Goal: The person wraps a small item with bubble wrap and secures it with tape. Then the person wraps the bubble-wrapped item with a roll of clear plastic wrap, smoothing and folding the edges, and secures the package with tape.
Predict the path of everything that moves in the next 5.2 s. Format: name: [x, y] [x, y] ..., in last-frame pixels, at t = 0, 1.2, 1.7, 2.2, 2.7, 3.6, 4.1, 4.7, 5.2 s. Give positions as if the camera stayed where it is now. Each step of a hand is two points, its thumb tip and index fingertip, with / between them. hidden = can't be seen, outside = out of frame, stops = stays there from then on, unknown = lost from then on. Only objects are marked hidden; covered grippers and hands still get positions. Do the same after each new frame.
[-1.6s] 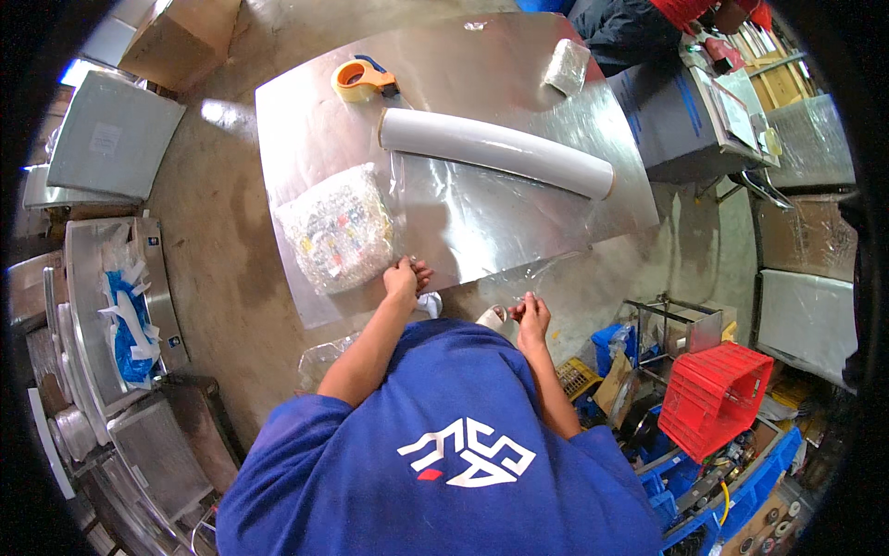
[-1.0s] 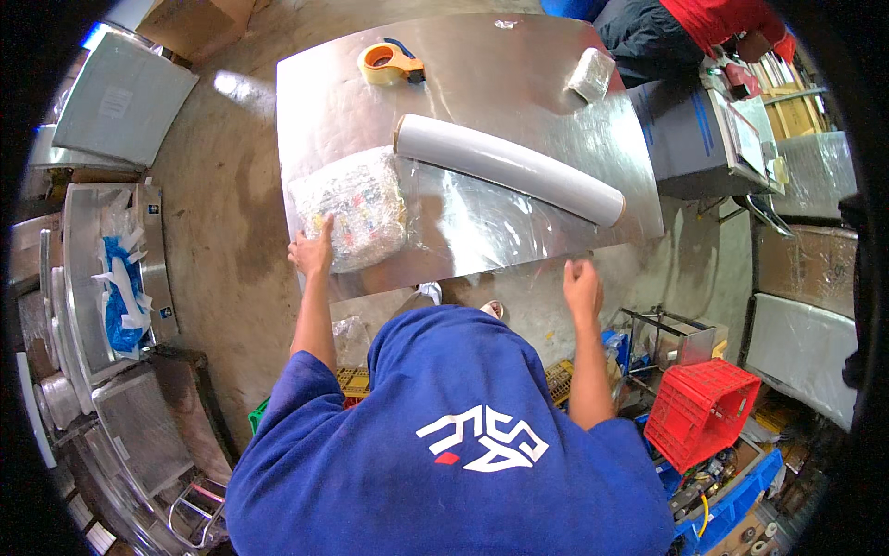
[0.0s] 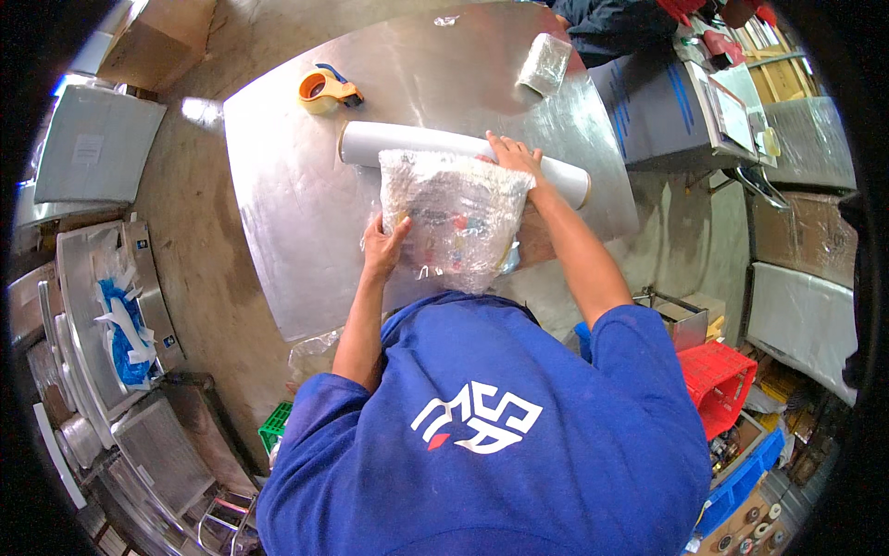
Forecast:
roll of clear plastic wrap: [467, 153] [461, 133] [473, 117] [473, 129] stops
left hand: [408, 219]/[402, 213] [433, 215]/[394, 189] [428, 226]/[392, 202] [384, 242]/[347, 227] [372, 244]/[369, 257] [375, 248]/[355, 242] [418, 250]/[416, 240] [430, 285]/[433, 244] [420, 278]/[437, 242]
right hand: [474, 160]/[490, 133] [488, 131]/[497, 109] [478, 110]/[493, 84] [535, 286]/[520, 298] [518, 286]/[513, 288] [515, 263]/[513, 268] [519, 272]/[519, 274] [467, 275]/[472, 261] [477, 274]/[458, 256]

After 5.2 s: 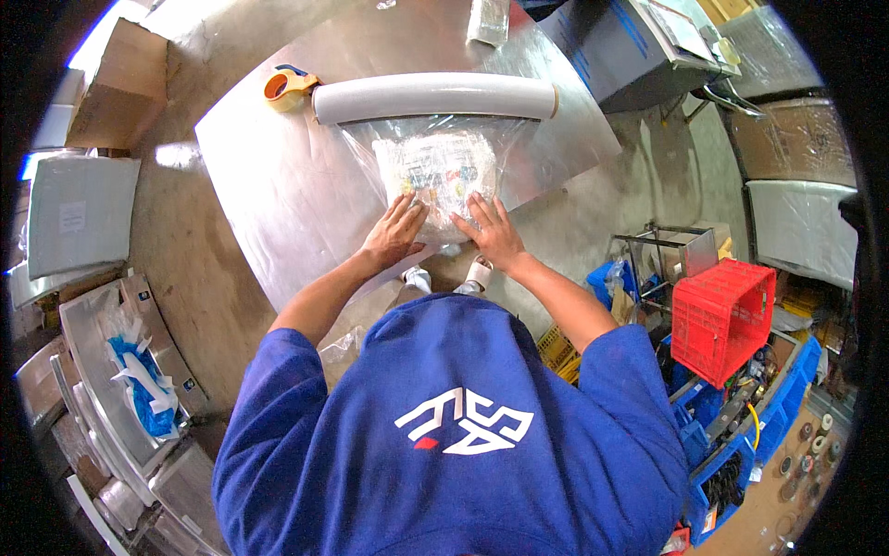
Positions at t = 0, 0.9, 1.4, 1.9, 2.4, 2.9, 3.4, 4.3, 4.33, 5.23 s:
bubble-wrapped package: [438, 181] [436, 190] [447, 179] [467, 192] [457, 206] [448, 207] [449, 208] [433, 171] [430, 168] [419, 155]
roll of clear plastic wrap: [436, 95] [436, 95] [436, 95] [436, 95] [432, 169] [427, 136] [420, 107] [425, 95] [425, 95] [420, 86]
left hand: [418, 248]/[426, 208] [407, 202]/[407, 185] [443, 210]/[445, 160] [433, 229]/[452, 165] [434, 247]/[469, 206] [421, 257]/[463, 216] [427, 260]/[467, 217] [415, 172]/[445, 153] [413, 168]/[444, 152] [436, 122]/[429, 117]
right hand: [474, 232]/[451, 216] [488, 199]/[453, 178] [468, 192]/[443, 178] [458, 149]/[445, 139] [425, 182]/[403, 158] [419, 162]/[396, 132] [407, 125]/[399, 95] [446, 110]/[437, 91] [453, 100]/[446, 86] [449, 107]/[457, 97]

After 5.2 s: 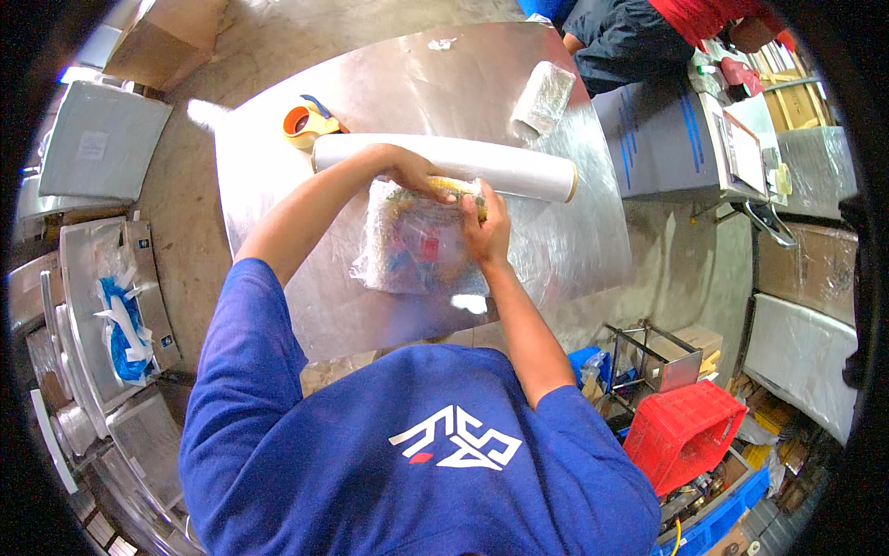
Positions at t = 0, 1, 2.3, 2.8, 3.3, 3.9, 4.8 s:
bubble-wrapped package: [424, 236] [430, 233] [427, 276] [423, 280] [428, 278] [441, 244] [468, 247]
roll of clear plastic wrap: [447, 160] [447, 160] [442, 192] [445, 180] [443, 202] [448, 192] [499, 190]
left hand: [450, 210]/[448, 189] [430, 303]/[451, 259] [421, 331]/[445, 302] [427, 348]/[443, 301] [392, 309]/[430, 277] [456, 266]/[425, 224] [506, 260]/[471, 222]
right hand: [467, 197]/[481, 181] [462, 189]/[477, 171] [439, 190]/[459, 158] [434, 177]/[454, 150] [425, 212]/[436, 175] [443, 218]/[453, 170] [490, 207]/[499, 163]

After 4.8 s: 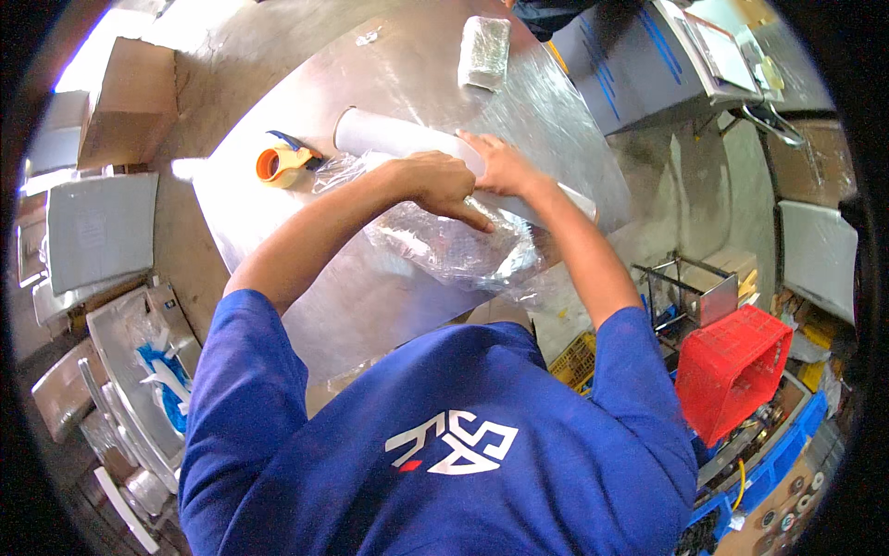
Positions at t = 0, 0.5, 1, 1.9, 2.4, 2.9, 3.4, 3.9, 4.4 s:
bubble-wrapped package: [444, 229] [459, 224] [458, 214] [449, 210] [441, 211] [418, 249] [367, 276] [374, 274] [414, 223]
roll of clear plastic wrap: [467, 161] [480, 141] [479, 135] [478, 131] [471, 133] [466, 149] [454, 173] [458, 175] [462, 166]
left hand: [484, 232]/[443, 203] [506, 202]/[475, 183] [485, 182]/[481, 170] [408, 236]/[398, 251] [410, 234]/[407, 237] [388, 266]/[383, 270] [343, 288]/[329, 299] [339, 266]/[278, 296] [463, 227]/[447, 198]
right hand: [464, 180]/[460, 133] [474, 129]/[483, 115] [476, 146]/[488, 107] [460, 165]/[492, 107] [468, 161]/[496, 113] [473, 182]/[480, 124] [466, 191]/[453, 151] [465, 197]/[452, 146] [472, 196]/[461, 139]

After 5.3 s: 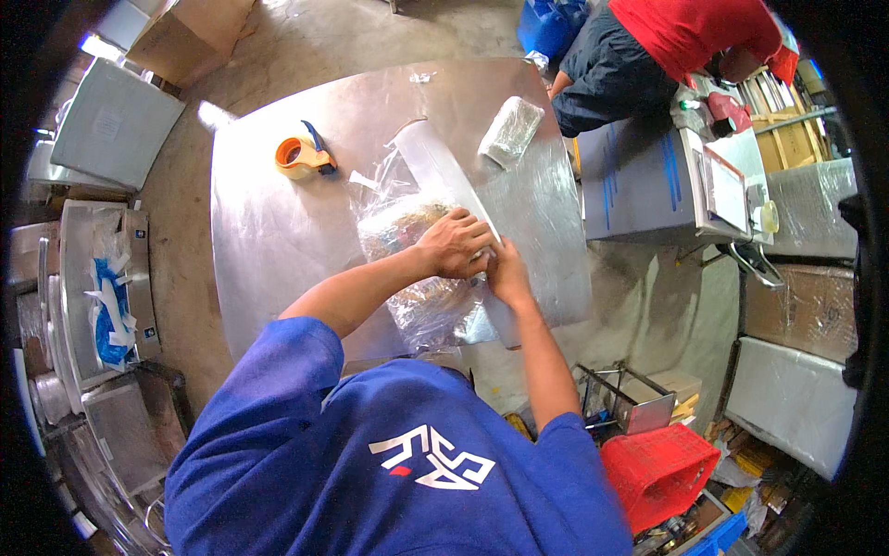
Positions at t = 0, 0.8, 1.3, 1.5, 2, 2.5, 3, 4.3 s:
bubble-wrapped package: [420, 267] [401, 271] [389, 280] [390, 279] [384, 273] [363, 263] [384, 299] [400, 276]
green-handled utility knife: hidden hidden [690, 107] [690, 107] [690, 107] [687, 103] [693, 130] [431, 173]
left hand: [484, 261]/[484, 242] [464, 260]/[466, 254] [443, 256]/[443, 243] [439, 255]/[441, 239] [438, 258]/[440, 244] [420, 282]/[422, 262] [415, 266]/[419, 261] [429, 217]/[396, 179]
right hand: [487, 256]/[486, 227] [494, 266]/[512, 230] [491, 261]/[508, 237] [492, 275]/[514, 249] [647, 207]/[643, 207] [663, 94]/[675, 96] [686, 138]/[699, 137] [437, 192]/[455, 190]

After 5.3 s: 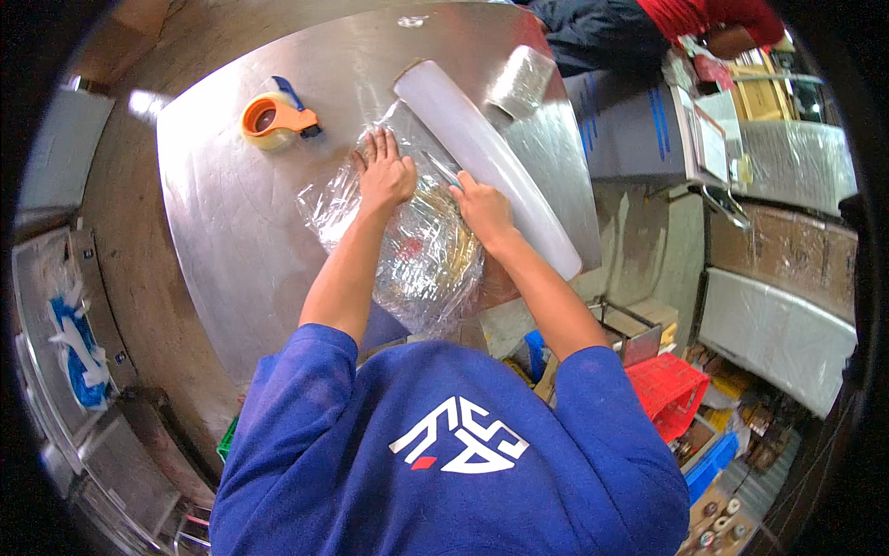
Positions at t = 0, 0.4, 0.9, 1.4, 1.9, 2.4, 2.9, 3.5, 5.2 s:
bubble-wrapped package: [410, 247] [400, 244] [393, 236] [389, 236] [348, 265] [271, 318] [278, 316] [280, 318] [316, 302]
roll of clear plastic wrap: [492, 163] [492, 163] [492, 163] [499, 164] [481, 170] [483, 171] [466, 192] [449, 224] [449, 224]
green-handled utility knife: [447, 174] [515, 266] [572, 357] [574, 225] [549, 206] [530, 200] [434, 242] [415, 323] [415, 323]
left hand: [404, 156]/[383, 130] [394, 152]/[375, 126] [393, 148]/[373, 121] [359, 234]/[306, 249] [313, 267]/[293, 257] [243, 333]/[235, 333] [257, 334]/[249, 331] [251, 361]/[229, 341] [272, 323]/[257, 300]
right hand: [452, 188]/[463, 184] [508, 273]/[516, 261] [550, 370]/[556, 362] [512, 227]/[556, 198] [505, 218]/[541, 184] [531, 190]/[547, 172] [462, 204]/[472, 194] [379, 207]/[381, 179] [354, 248]/[366, 175]

